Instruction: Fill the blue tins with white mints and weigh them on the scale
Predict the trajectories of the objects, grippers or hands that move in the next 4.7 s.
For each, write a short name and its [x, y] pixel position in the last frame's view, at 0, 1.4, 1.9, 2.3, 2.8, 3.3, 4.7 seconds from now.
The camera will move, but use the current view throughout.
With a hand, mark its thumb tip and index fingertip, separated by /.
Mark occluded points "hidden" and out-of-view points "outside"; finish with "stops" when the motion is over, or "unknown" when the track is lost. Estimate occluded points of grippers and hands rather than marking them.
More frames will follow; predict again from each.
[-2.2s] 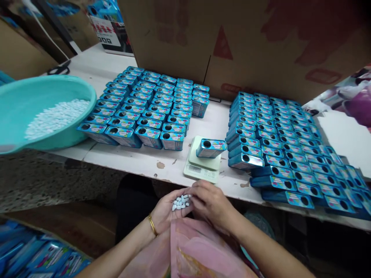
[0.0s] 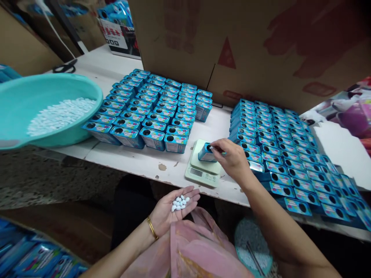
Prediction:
blue mint tin: [256, 167] [256, 167] [256, 167] [256, 167] [256, 167] [256, 167] [236, 162]
handful of white mints: [180, 203] [184, 206] [182, 207] [173, 203] [172, 199] [176, 196] [168, 203]
left hand: [183, 191]/[192, 188] [189, 194]/[197, 192] [186, 195]/[194, 192] [176, 193]/[183, 187] [175, 189]/[183, 184] [180, 184]/[190, 179] [174, 192]/[181, 185]
right hand: [217, 150]/[212, 147] [212, 191]/[204, 189] [233, 149]/[228, 144] [227, 162]/[227, 142] [204, 178]/[200, 167] [214, 159]/[210, 154] [245, 166]/[240, 166]

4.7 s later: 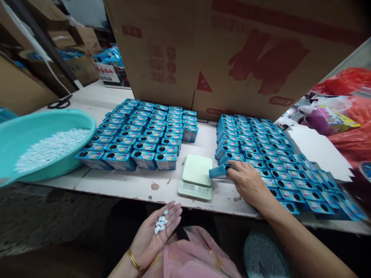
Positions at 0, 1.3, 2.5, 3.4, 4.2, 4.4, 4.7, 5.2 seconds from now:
blue mint tin: [220, 171] [201, 171] [190, 173] [195, 175] [202, 167] stops
handful of white mints: [161, 223] [170, 222] [178, 186] [181, 185] [170, 191] [168, 208] [173, 224] [173, 225]
left hand: [167, 211]/[174, 203] [171, 209]/[178, 207] [178, 177]/[181, 174] [182, 176]/[183, 174] [171, 182]/[175, 178] [170, 199]/[174, 193] [179, 209]/[184, 207] [178, 212]/[183, 211]
right hand: [229, 174]/[225, 175] [203, 199]/[205, 185] [197, 182]/[183, 179] [202, 182]/[188, 178] [205, 170]/[208, 159] [207, 187]/[208, 173] [181, 230]/[175, 216] [183, 232]/[177, 225]

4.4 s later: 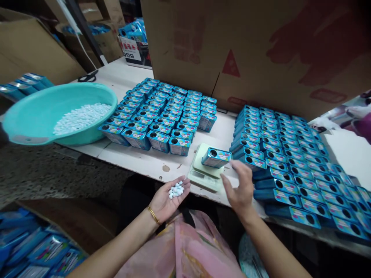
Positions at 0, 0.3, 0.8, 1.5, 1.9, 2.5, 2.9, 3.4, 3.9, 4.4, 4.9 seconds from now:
blue mint tin: [217, 158] [217, 158] [217, 158] [217, 158] [217, 158] [216, 157] [213, 145] [205, 126] stops
blue mint tin: [253, 162] [253, 162] [253, 162] [253, 162] [253, 162] [253, 162] [253, 162] [239, 158] [228, 158] [217, 159] [217, 159]
handful of white mints: [176, 190] [180, 205] [180, 206] [180, 205] [184, 204] [174, 200] [170, 199] [167, 199] [174, 200] [176, 201] [177, 201]
left hand: [180, 182]/[184, 177] [187, 193]/[192, 192] [186, 195]/[191, 196] [186, 194]/[191, 195] [187, 193]/[193, 194] [177, 192]/[182, 189] [173, 190]/[178, 187] [171, 190]/[175, 187] [177, 192]/[182, 189] [178, 193]/[184, 190] [179, 192]/[185, 189]
right hand: [220, 178]/[223, 165] [187, 212]/[183, 199] [189, 214]/[183, 207] [188, 212]/[180, 207] [212, 165]/[207, 159] [222, 167]/[226, 146] [219, 146]/[218, 136] [237, 143]/[235, 137] [235, 163]/[233, 162] [236, 168]/[232, 159] [230, 168]/[235, 152]

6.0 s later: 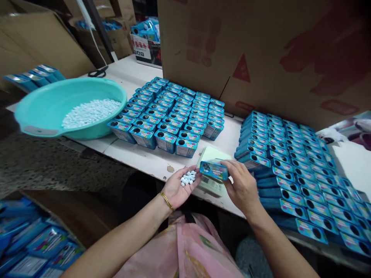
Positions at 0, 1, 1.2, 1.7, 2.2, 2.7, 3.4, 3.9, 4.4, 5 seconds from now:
blue mint tin: [214, 170] [224, 164] [224, 164] [223, 163] [220, 150] [212, 134] stops
blue mint tin: [256, 161] [256, 161] [256, 161] [256, 161] [256, 161] [256, 161] [259, 163] [259, 167] [246, 180] [246, 180]
handful of white mints: [188, 178] [175, 187] [169, 190] [161, 191] [157, 191] [160, 191] [177, 197] [210, 207] [201, 211] [200, 216]
left hand: [189, 169]/[195, 167] [178, 180]/[181, 175] [171, 183]/[174, 178] [163, 184]/[167, 178] [160, 184]/[163, 178] [163, 183]/[167, 178] [182, 190]/[185, 185] [217, 201]/[218, 203] [205, 202]/[212, 201] [204, 208]/[211, 208]
right hand: [226, 176]/[219, 163] [240, 170]/[248, 155] [252, 169]/[259, 155] [226, 171]/[231, 151] [226, 153]/[225, 141] [206, 156]/[206, 146] [255, 161]/[251, 154] [262, 170]/[260, 169] [232, 216]/[226, 203] [239, 218]/[239, 208]

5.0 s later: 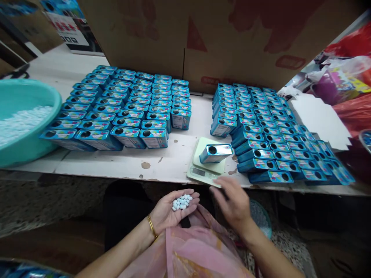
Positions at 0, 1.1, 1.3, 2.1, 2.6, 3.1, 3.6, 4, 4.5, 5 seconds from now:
blue mint tin: [216, 153] [193, 160] [193, 160] [217, 150] [217, 150] [217, 150] [198, 133] [181, 124] stops
blue mint tin: [224, 127] [224, 127] [224, 127] [224, 127] [224, 127] [224, 127] [224, 127] [229, 122] [221, 135] [215, 154]
handful of white mints: [182, 202] [180, 168] [179, 169] [170, 181] [172, 190] [174, 191] [169, 190] [166, 191] [170, 192] [171, 193]
left hand: [184, 194]/[192, 191] [179, 157]/[183, 156] [178, 158]/[182, 156] [169, 171]/[175, 167] [173, 181]/[178, 175] [175, 182]/[180, 176] [171, 181]/[175, 175] [167, 182]/[172, 176] [172, 183]/[176, 176] [173, 184]/[177, 177]
right hand: [216, 190]/[214, 182] [206, 164]/[191, 156] [207, 164]/[194, 154] [230, 156]/[240, 139] [263, 159]/[269, 150] [246, 157]/[252, 145] [203, 135]/[200, 124] [200, 126]/[199, 121] [231, 135]/[224, 135] [239, 151]/[234, 141]

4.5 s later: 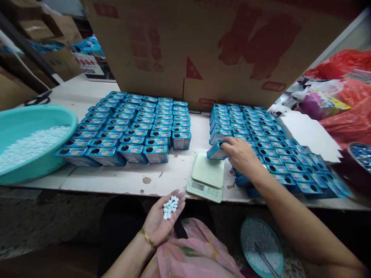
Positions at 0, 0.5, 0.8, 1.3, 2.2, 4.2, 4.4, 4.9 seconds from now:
blue mint tin: [217, 151] [212, 169] [212, 169] [211, 168] [193, 173] [212, 165] stops
handful of white mints: [170, 207] [172, 208] [173, 208] [172, 201] [180, 183] [177, 212] [175, 210] [171, 211]
left hand: [173, 198]/[177, 191] [173, 199]/[178, 192] [174, 199]/[179, 192] [173, 191]/[178, 186] [178, 172]/[182, 169] [178, 200]/[185, 195] [176, 199]/[182, 194] [172, 199]/[178, 194]
right hand: [226, 151]/[220, 151] [233, 166]/[229, 156] [232, 170]/[231, 155] [215, 173]/[215, 161] [206, 173]/[194, 165] [196, 221]/[190, 217] [225, 185]/[231, 175] [215, 175]/[227, 159]

